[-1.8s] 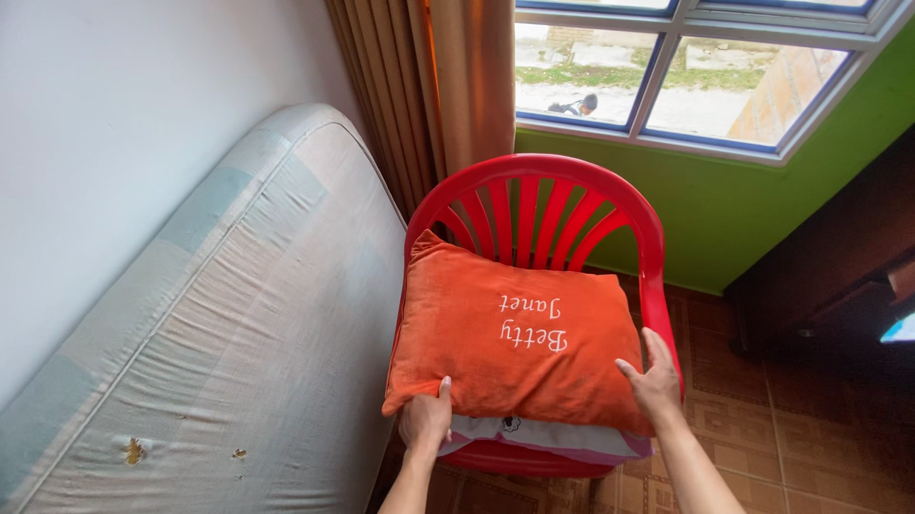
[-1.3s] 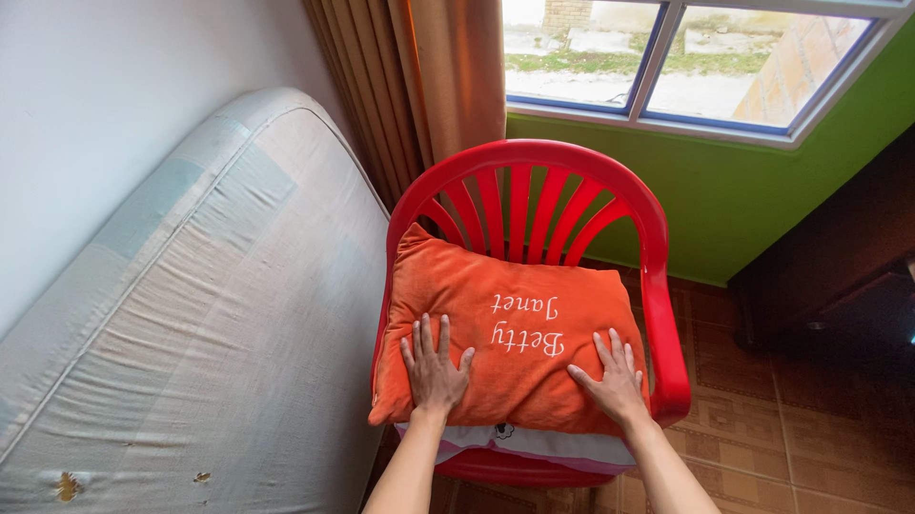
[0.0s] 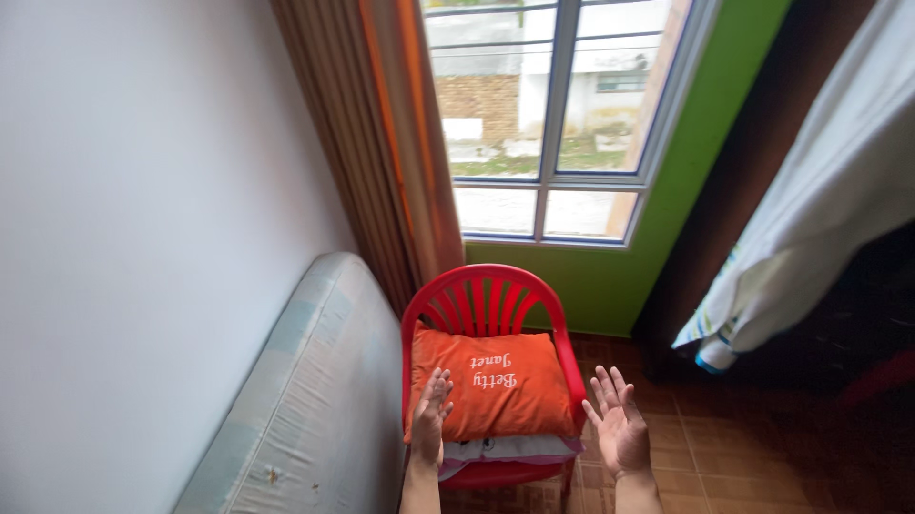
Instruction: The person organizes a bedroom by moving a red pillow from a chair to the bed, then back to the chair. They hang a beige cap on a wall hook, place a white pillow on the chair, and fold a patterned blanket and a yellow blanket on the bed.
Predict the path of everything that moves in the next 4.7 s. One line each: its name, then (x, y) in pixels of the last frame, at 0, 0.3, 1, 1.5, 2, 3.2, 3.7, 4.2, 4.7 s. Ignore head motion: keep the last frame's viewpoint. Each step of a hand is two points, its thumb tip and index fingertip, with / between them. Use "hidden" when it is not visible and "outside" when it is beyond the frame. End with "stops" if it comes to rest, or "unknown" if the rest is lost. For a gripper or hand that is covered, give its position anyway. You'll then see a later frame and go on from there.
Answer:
left hand: (438, 381)/(438, 368) (475, 389)/(497, 371) outside outside unknown
right hand: (634, 386)/(612, 369) (710, 462)/(672, 417) outside unknown

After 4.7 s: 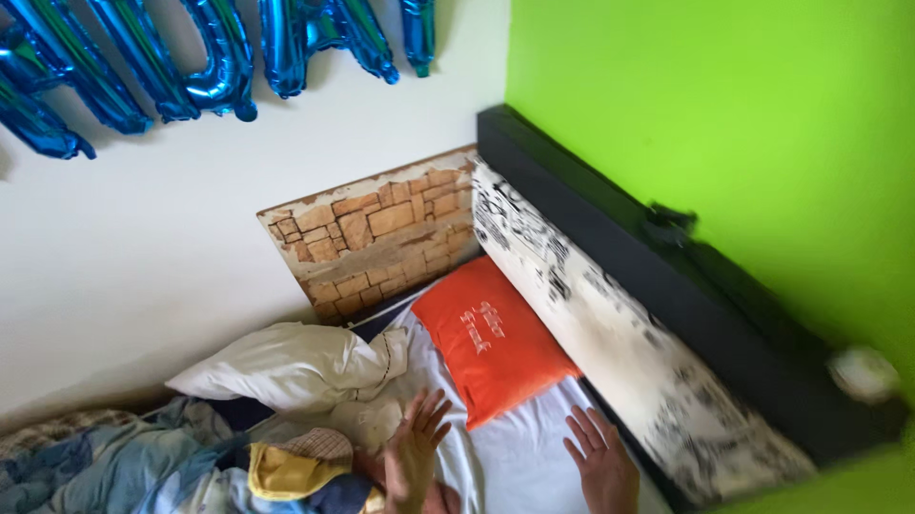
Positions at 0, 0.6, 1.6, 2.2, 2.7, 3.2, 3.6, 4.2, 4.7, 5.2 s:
orange pillow embroidered "Yilber Frank": (490, 340) (490, 340) (479, 340) (462, 394) (463, 408) (450, 369) (441, 319) (375, 351) outside outside
left hand: (405, 413)/(426, 389) (439, 375)/(446, 366) (475, 404)/(472, 412) (422, 440)/(411, 444) (413, 416)/(419, 428) (401, 385)/(399, 382) (335, 331)/(343, 313) (287, 386)/(274, 350) outside outside
right hand: (617, 428)/(588, 410) (566, 368)/(546, 362) (539, 373)/(523, 370) (533, 383)/(521, 381) (505, 405)/(514, 415) (504, 390)/(502, 389) (524, 317)/(507, 311) (437, 332)/(421, 326) (291, 455)/(270, 438) outside

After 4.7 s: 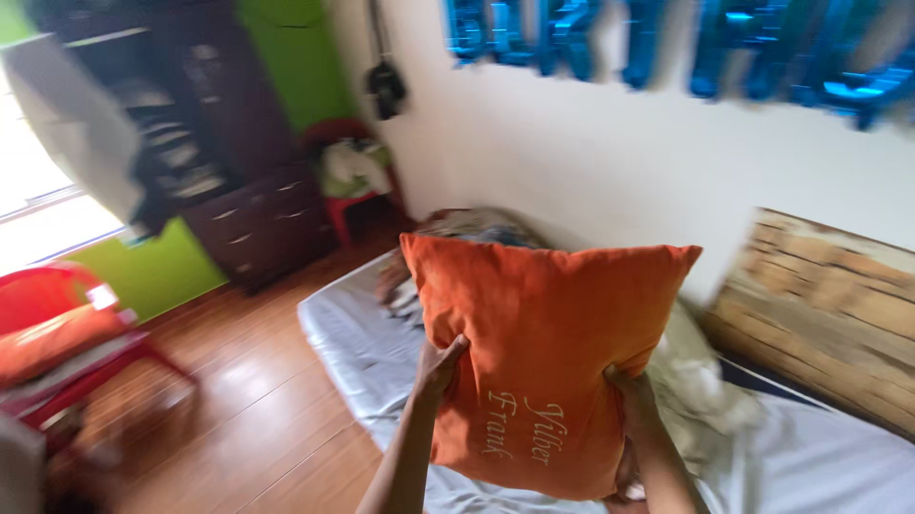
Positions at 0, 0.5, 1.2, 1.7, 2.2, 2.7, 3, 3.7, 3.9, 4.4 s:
orange pillow embroidered "Yilber Frank": (536, 364) (366, 404) (242, 405) (182, 366) (123, 368) (32, 380) (19, 360) (30, 317) (41, 323) (56, 322)
left hand: (467, 332)/(463, 317) (264, 408)/(269, 394) (107, 427)/(120, 424) (46, 387)/(66, 391) outside/(23, 411) outside outside outside outside outside
right hand: (611, 366)/(605, 346) (411, 380)/(409, 371) (268, 358)/(272, 361) (195, 302)/(204, 316) (109, 292)/(122, 300) (102, 281)/(120, 287) (112, 287)/(135, 301) (78, 259)/(92, 254) stops

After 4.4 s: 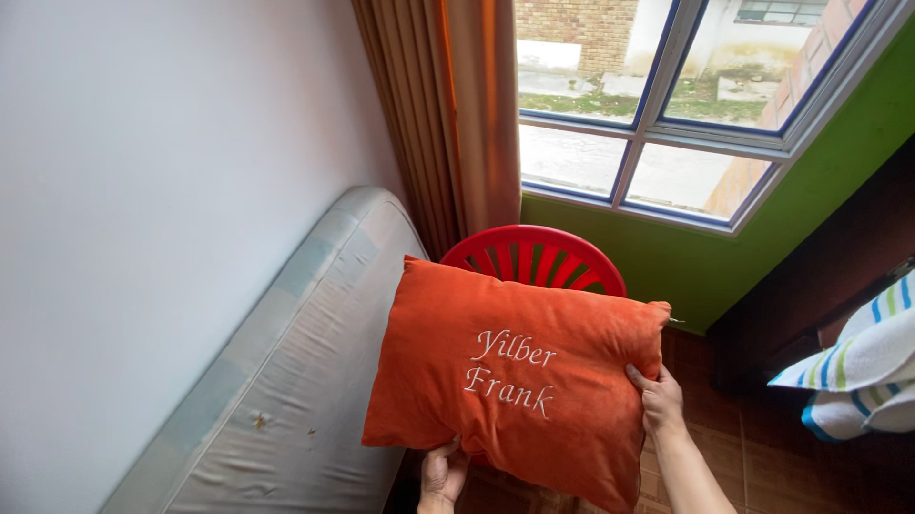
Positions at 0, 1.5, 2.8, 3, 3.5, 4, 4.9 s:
left hand: (457, 436)/(451, 411) (450, 372)/(480, 353) outside outside unknown
right hand: (629, 365)/(634, 351) (664, 378)/(628, 353) outside unknown

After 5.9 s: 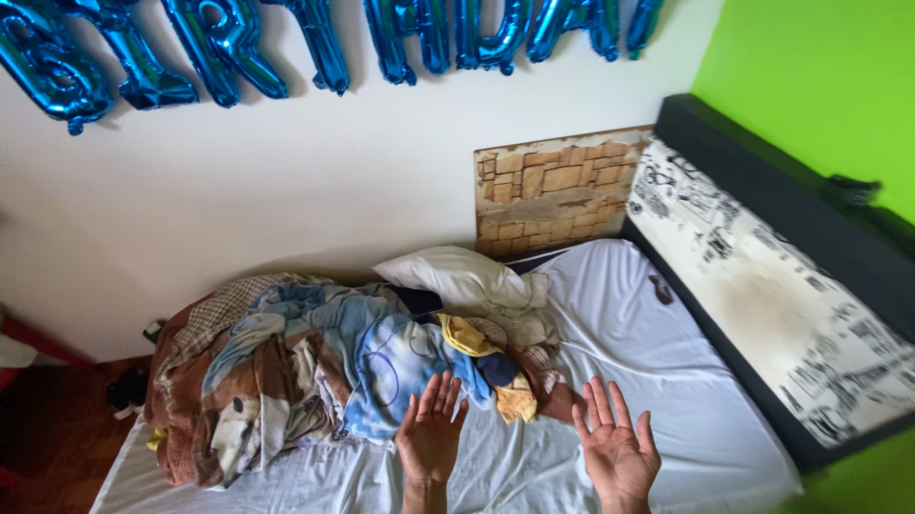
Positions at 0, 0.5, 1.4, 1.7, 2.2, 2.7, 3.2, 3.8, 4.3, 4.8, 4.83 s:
beige cap: (528, 331) (528, 331) (528, 331) (528, 331) (528, 331) (528, 328) (562, 329) (509, 290) (492, 326) (429, 399) (423, 406)
left hand: (411, 397)/(437, 374) (420, 350)/(443, 332) (482, 325)/(501, 319) (502, 332)/(518, 330) (516, 338)/(525, 340) (513, 340)/(521, 343) (545, 357)/(536, 346) (497, 315)/(491, 322) (454, 334)/(459, 339) (390, 414)/(393, 412) (384, 422)/(384, 418)
right hand: (648, 409)/(608, 382) (625, 347)/(593, 331) (606, 341)/(582, 335) (588, 347)/(568, 344) (554, 349)/(546, 354) (542, 339)/(537, 340) (551, 351)/(545, 339) (499, 321)/(491, 309) (508, 329)/(497, 328) (444, 375)/(427, 371) (436, 385)/(420, 381)

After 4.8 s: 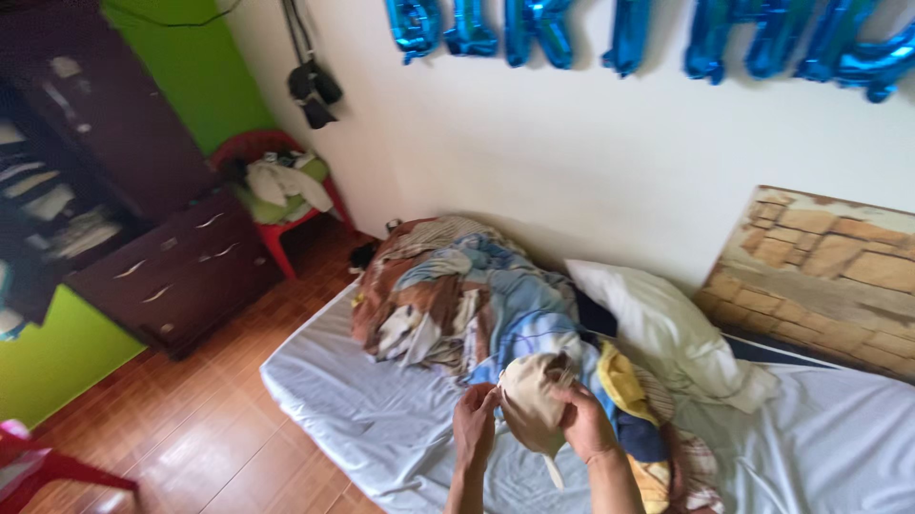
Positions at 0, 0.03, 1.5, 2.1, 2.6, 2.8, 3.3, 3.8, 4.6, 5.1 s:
beige cap: (535, 400) (526, 402) (174, 397) (177, 345) (157, 294) (141, 269) (165, 237) (193, 176) (247, 108) (268, 46)
left hand: (494, 388)/(498, 389) (486, 391)/(487, 388) (145, 417)/(136, 415) (153, 355)/(146, 352) (122, 301)/(121, 297) (115, 286)/(114, 284) (136, 242)/(138, 230) (163, 157)/(166, 149) (243, 77)/(251, 77) (253, 2)/(258, 0)
right hand: (561, 390)/(548, 376) (549, 394)/(536, 380) (173, 358)/(176, 377) (167, 295)/(156, 312) (156, 261)/(152, 268) (148, 239)/(145, 247) (159, 215)/(167, 212) (190, 153)/(197, 155) (250, 84)/(249, 85) (266, 5)/(269, 2)

